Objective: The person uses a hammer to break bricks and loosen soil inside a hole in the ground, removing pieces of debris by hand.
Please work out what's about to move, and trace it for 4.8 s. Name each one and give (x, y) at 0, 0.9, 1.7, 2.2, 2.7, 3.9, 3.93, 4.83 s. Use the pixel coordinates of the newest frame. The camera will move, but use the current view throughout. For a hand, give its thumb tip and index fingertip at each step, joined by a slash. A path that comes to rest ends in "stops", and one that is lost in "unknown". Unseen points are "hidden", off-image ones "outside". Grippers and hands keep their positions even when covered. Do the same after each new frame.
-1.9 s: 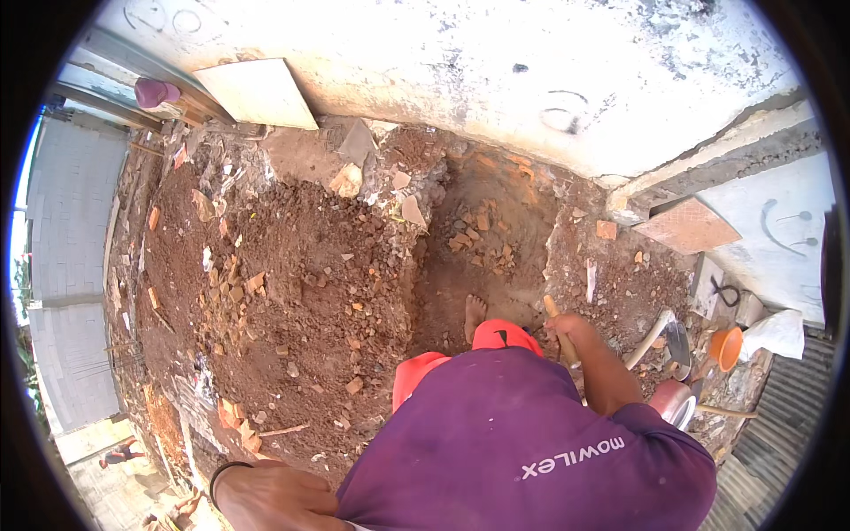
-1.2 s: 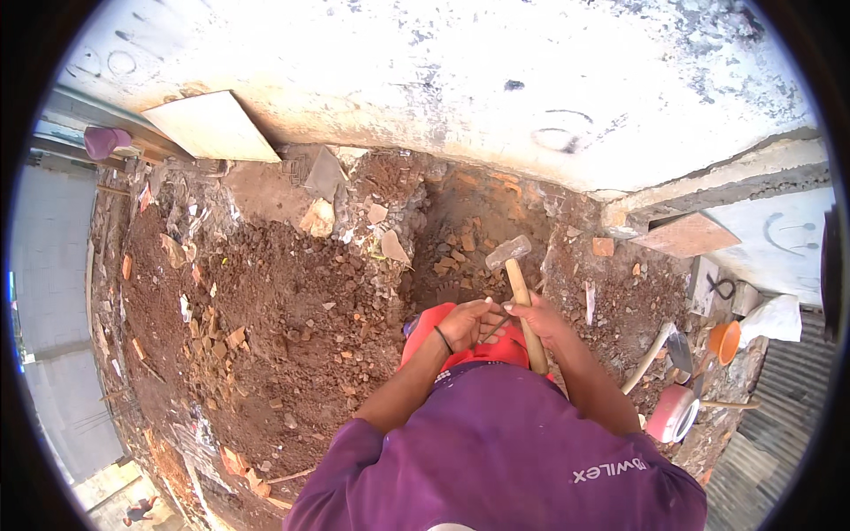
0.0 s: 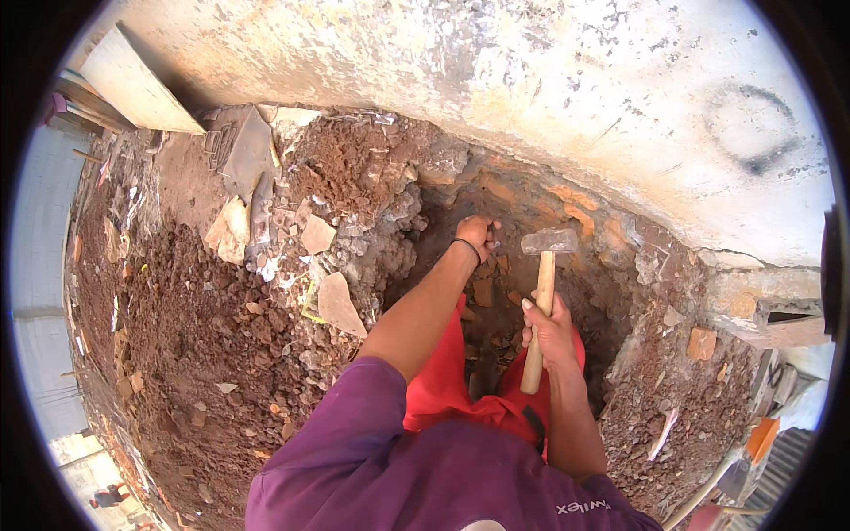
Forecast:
sledge hammer with wooden handle: (545, 292) (557, 268) (555, 277) (590, 309) (527, 277) (522, 252) (511, 246) (574, 286)
small metal chisel: (491, 234) (523, 187) hidden hidden (511, 218) (481, 203) (480, 203) (454, 192)
left hand: (490, 217)/(494, 220) (511, 187)/(519, 183) (521, 209)/(527, 210) (511, 211)/(515, 213) (501, 209)/(507, 209) (484, 192)/(491, 191) (476, 192)/(483, 190) (474, 198)/(468, 204)
right hand: (525, 303)/(533, 295) (560, 263)/(565, 260) (548, 275)/(545, 284) (581, 305)/(573, 301) (514, 280)/(522, 290) (515, 263)/(524, 262) (509, 263)/(518, 262) (559, 286)/(559, 294)

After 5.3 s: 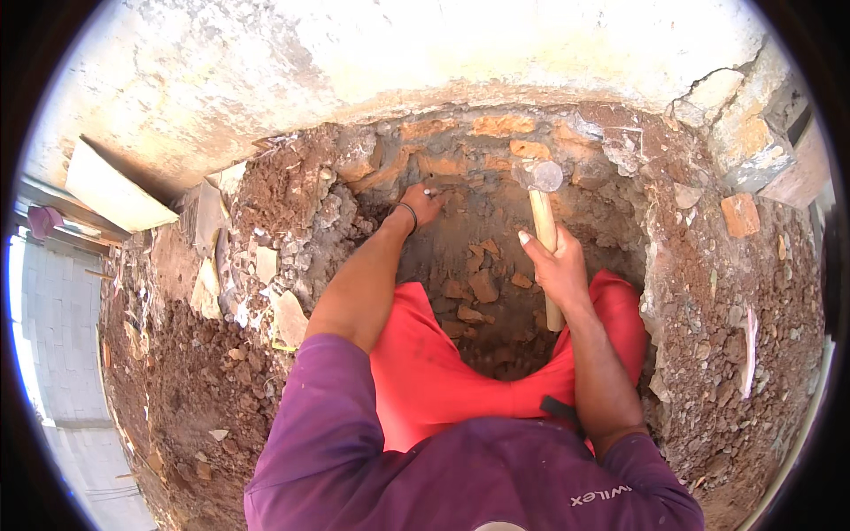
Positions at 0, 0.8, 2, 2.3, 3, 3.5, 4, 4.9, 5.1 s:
sledge hammer with wooden handle: (545, 226) (472, 235) (487, 220) (504, 230) (484, 185) (482, 172) (462, 186) (505, 215) (503, 195)
small metal chisel: (430, 194) (415, 178) (426, 182) (423, 178) (430, 167) (436, 173) (440, 177) (425, 183) (433, 179)
left hand: (434, 194)/(429, 202) (423, 188)/(417, 205) (428, 186)/(426, 191) (439, 186)/(437, 199) (441, 176)/(438, 183) (444, 175)/(435, 188) (449, 180)/(442, 188) (431, 188)/(425, 193) (440, 187)/(430, 194)
right hand: (519, 236)/(531, 244) (466, 237)/(479, 241) (469, 231)/(482, 243) (487, 245)/(496, 256) (470, 221)/(484, 225) (463, 207)/(473, 199) (455, 197)/(474, 208) (497, 221)/(506, 240) (489, 211)/(500, 220)

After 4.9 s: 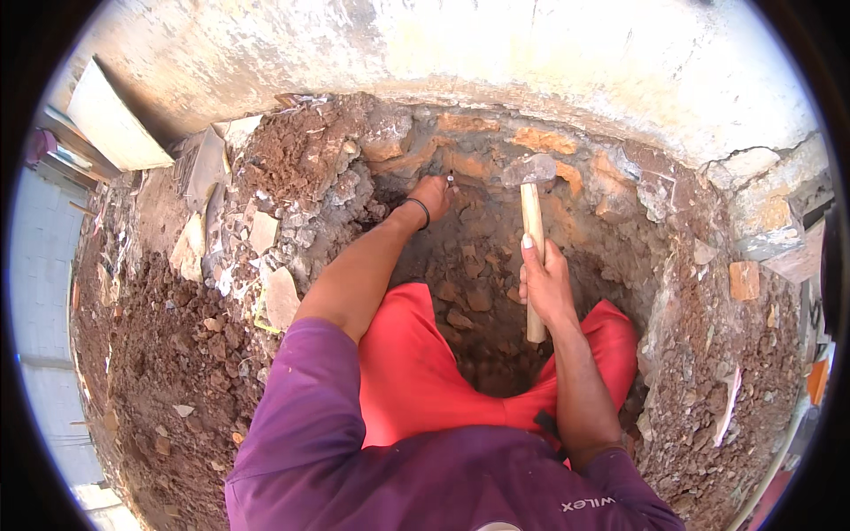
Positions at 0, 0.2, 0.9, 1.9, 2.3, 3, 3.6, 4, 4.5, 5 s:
sledge hammer with wooden handle: (534, 234) (542, 215) (485, 212) (511, 239) (535, 260) (532, 259) (541, 261) (532, 253) (492, 201) (493, 204)
small metal chisel: (449, 179) (457, 177) hidden (459, 182) (452, 189) (439, 202) (437, 194) (445, 174) stops
left hand: (455, 186)/(446, 189) (463, 187)/(451, 192) (459, 181)/(449, 185) (466, 185)/(456, 188) (462, 239)/(453, 238) (451, 210)/(448, 219) (454, 200)/(451, 207) (456, 183)/(448, 186) (464, 178)/(455, 181) (454, 184)/(448, 188)
right hand: (527, 238)/(528, 258) (527, 228)/(531, 239) (480, 219)/(496, 228) (500, 250)/(508, 266) (530, 265)/(527, 286) (526, 265)/(520, 284) (537, 264)/(530, 281) (526, 264)/(524, 281) (487, 213)/(501, 220) (486, 220)/(495, 233)

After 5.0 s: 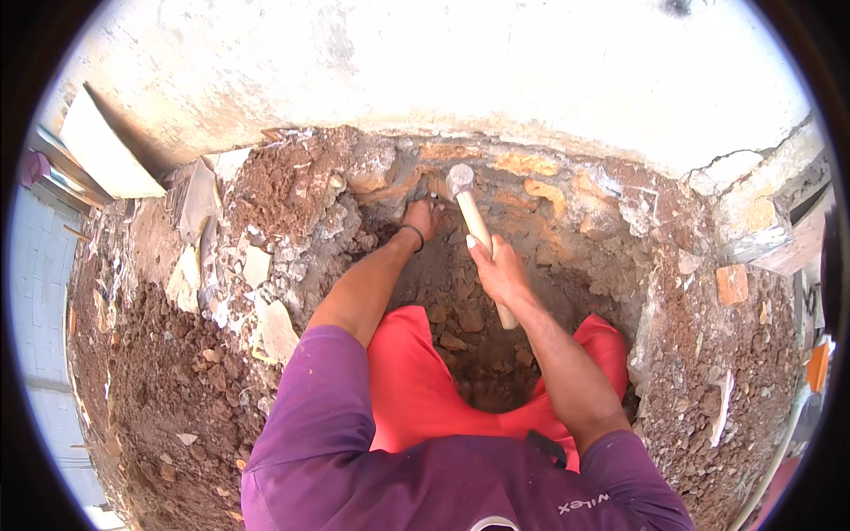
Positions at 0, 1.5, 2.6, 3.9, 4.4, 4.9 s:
sledge hammer with wooden handle: (477, 228) (525, 284) (601, 277) (656, 329) (572, 271) (681, 330)
small metal chisel: (433, 199) (420, 208) (522, 199) (535, 198) stops
left hand: (438, 208)/(433, 212) (447, 214)/(448, 217) (514, 220)/(518, 208) (517, 213)/(520, 199) (517, 215)/(519, 201) (523, 234)/(528, 219)
right hand: (471, 245)/(480, 257) (522, 294)/(525, 313) (573, 285)/(583, 275) (607, 301)/(611, 306) (559, 278)/(568, 284) (644, 300)/(650, 308)

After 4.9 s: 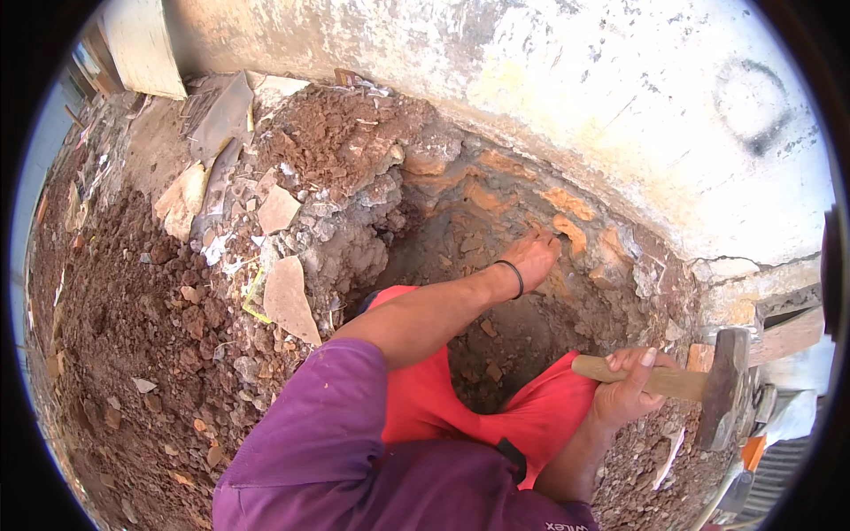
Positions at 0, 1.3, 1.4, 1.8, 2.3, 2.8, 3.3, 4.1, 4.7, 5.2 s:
sledge hammer with wooden handle: (671, 381) (596, 302) (625, 311) (601, 312) (671, 356) (642, 357) (613, 318) (607, 310) (611, 282) (648, 287)
small metal chisel: (559, 238) (569, 231) (569, 233) (571, 240) (573, 248) (559, 235) hidden hidden hidden hidden
left hand: (540, 261)/(548, 249) (555, 239)/(559, 228) (552, 236)/(557, 225) (549, 245)/(549, 232) (553, 256)/(557, 243) (537, 244)/(542, 231) (542, 256)/(549, 240) (547, 224)/(551, 214) (542, 210)/(546, 196) (535, 209)/(536, 198)
right hand: (649, 351)/(649, 358) (621, 310)/(601, 316) (634, 313)/(612, 318) (609, 303)/(590, 317) (679, 370)/(651, 337) (625, 357)/(613, 328) (611, 319)/(592, 315) (601, 311)/(587, 306) (617, 272)/(595, 286) (652, 285)/(624, 292)

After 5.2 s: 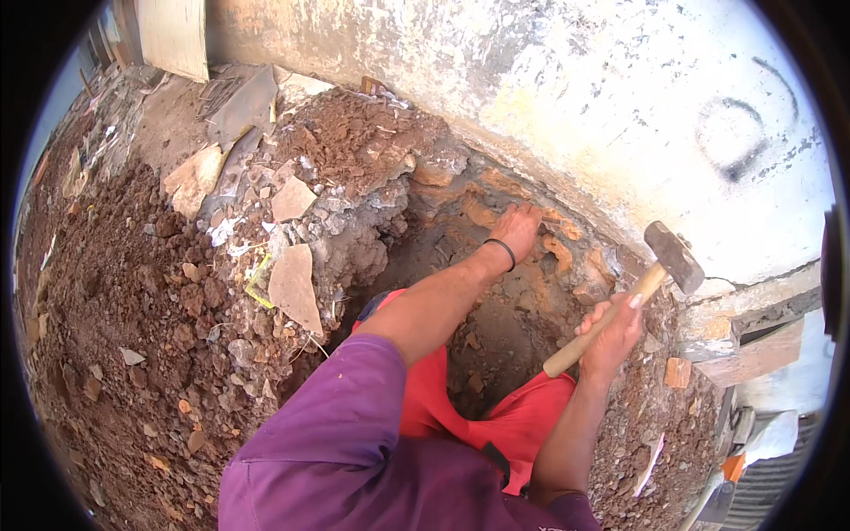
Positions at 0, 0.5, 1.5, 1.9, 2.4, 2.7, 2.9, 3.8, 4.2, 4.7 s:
sledge hammer with wooden handle: (632, 297) (608, 283) (606, 294) (576, 284) (560, 292) (520, 262) (551, 293) (534, 287) (575, 302) (536, 280)
small metal chisel: hidden (513, 192) (506, 203) (482, 177) (491, 212) (489, 214) (488, 216) (483, 208) (505, 228) (504, 237)
left hand: (530, 228)/(532, 218) (515, 207)/(501, 204) (508, 214)/(502, 206) (493, 199)/(477, 201) (492, 220)/(492, 216) (487, 219)/(485, 212) (489, 223)/(483, 218) (489, 224)/(490, 220) (510, 236)/(509, 233) (510, 244)/(510, 240)
right hand: (636, 295)/(609, 303) (601, 282)/(585, 285) (570, 284)/(570, 272) (560, 285)/(560, 292) (548, 300)/(547, 301) (511, 276)/(521, 283) (528, 295)/(534, 293) (524, 294)/(526, 304) (563, 306)/(559, 311) (529, 285)/(538, 293)

